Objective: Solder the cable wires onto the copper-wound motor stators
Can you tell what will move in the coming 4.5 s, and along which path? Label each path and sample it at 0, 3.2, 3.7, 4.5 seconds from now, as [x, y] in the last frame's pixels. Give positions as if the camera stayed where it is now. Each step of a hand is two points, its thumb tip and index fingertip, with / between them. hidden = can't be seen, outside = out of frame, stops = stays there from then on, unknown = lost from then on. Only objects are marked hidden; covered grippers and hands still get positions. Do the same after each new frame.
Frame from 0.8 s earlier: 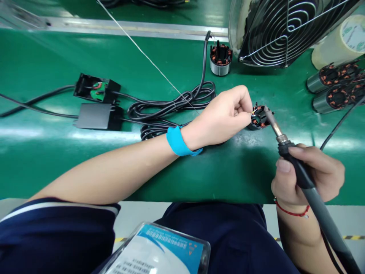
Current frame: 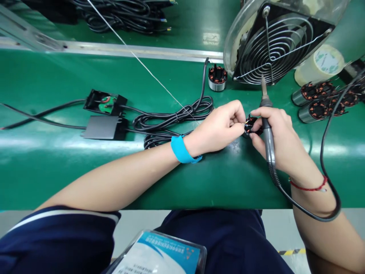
soldering iron: [267, 129] hidden [285, 132] [274, 132]
copper-wound motor stator: [252, 126] [254, 124] [251, 126] [246, 135]
black cable with grey box: [160, 140] [200, 132] [200, 136] [202, 148]
left hand: [236, 127]/[239, 126] [1, 61]/outside [202, 126]/[213, 115] [246, 127]/[239, 129]

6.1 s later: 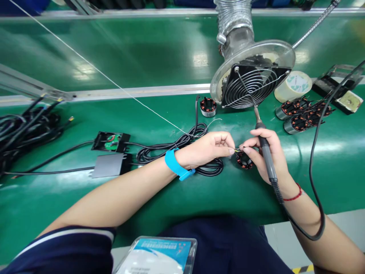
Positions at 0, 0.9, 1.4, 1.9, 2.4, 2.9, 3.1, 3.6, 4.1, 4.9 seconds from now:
soldering iron: [265, 148] [264, 147] [261, 148] [256, 146] [260, 144] [259, 146] [260, 146] [256, 147] [259, 147] [260, 146]
copper-wound motor stator: [245, 158] [244, 162] [241, 153] [241, 151] [243, 153] [242, 154] [241, 154] [241, 153] [243, 155] [237, 149]
left hand: [238, 152]/[231, 151] [239, 156]/[231, 152] [234, 144]/[230, 146] [231, 142]/[229, 146] [232, 145]/[230, 148] [232, 146]/[229, 149] [232, 145]/[229, 149] [232, 145]/[229, 149] [232, 145]/[229, 148] [228, 138]/[224, 144]
right hand: [243, 148]/[250, 133] [244, 153]/[247, 131] [246, 148]/[248, 132] [242, 146]/[241, 130] [243, 150]/[243, 129] [241, 151]/[241, 130] [242, 152]/[246, 132] [238, 150]/[240, 130] [238, 149]/[243, 130] [245, 146]/[248, 129]

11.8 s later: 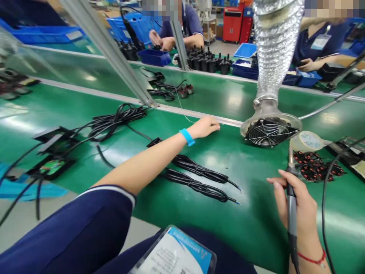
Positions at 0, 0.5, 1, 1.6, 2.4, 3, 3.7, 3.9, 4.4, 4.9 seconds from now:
soldering iron: [291, 202] [309, 188] [269, 195] [263, 181] [264, 184] [267, 183] [279, 189] [277, 190] stops
copper-wound motor stator: hidden [301, 174] [255, 176] [254, 176] [255, 176] [257, 177] [258, 172] stops
black cable with open circuit box: [197, 167] [197, 167] [197, 167] [197, 167] [197, 167] [183, 164] [195, 166] stops
thin silver solder wire: [181, 107] [170, 113] [175, 108] [187, 119] stops
left hand: [219, 128]/[218, 132] [229, 178]/[226, 185] [248, 166]/[242, 167] [250, 171]/[248, 176] [256, 171]/[246, 176] [236, 189]/[237, 184] [250, 180]/[247, 182] [248, 180]/[246, 188] [252, 185]/[242, 194] [251, 169]/[246, 182]
right hand: [273, 185]/[276, 171] [297, 185]/[304, 173] [264, 190]/[258, 177] [250, 184]/[253, 168] [249, 181]/[254, 168] [253, 184]/[257, 166] [258, 178]/[270, 162] [256, 181]/[269, 164] [253, 186]/[266, 167] [254, 181]/[268, 169]

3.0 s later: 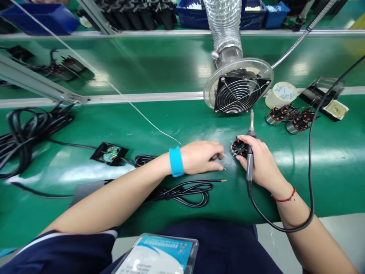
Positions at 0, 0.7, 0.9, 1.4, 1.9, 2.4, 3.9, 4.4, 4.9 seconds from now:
soldering iron: [250, 151] [260, 156] [259, 159] [259, 161] [259, 160] [257, 157] [274, 164] [274, 162] [273, 161]
black cable with open circuit box: [157, 161] [162, 159] [159, 158] [162, 158] [163, 157] [160, 157] [169, 151] stops
left hand: [222, 167]/[222, 161] [230, 156]/[229, 158] [228, 157]/[229, 165] [231, 162]/[224, 173] [228, 144]/[228, 158] [235, 153]/[231, 163] [228, 137]/[226, 141] stops
right hand: [238, 156]/[237, 137] [237, 152]/[246, 129] [235, 155]/[246, 132] [233, 162]/[243, 137] [234, 156]/[246, 138] [236, 158]/[246, 139] [259, 158]/[257, 150] unknown

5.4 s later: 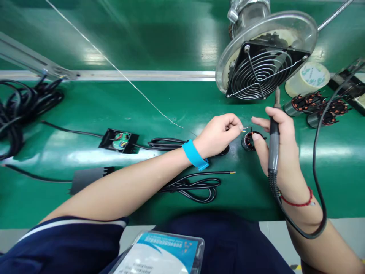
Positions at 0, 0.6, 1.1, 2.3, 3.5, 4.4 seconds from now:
soldering iron: [274, 141] [270, 138] [275, 137] [265, 139] [291, 183] [291, 174]
black cable with open circuit box: [171, 144] [168, 144] [169, 145] [162, 146] [167, 146] [167, 146]
left hand: [242, 126]/[239, 131] [241, 131]/[237, 133] [246, 135]/[243, 139] [237, 131]/[235, 133] stops
right hand: [253, 137]/[265, 108] [249, 138]/[264, 111] [249, 137]/[267, 111] [248, 137]/[253, 113] [268, 170]/[274, 162] [265, 162]/[279, 142]

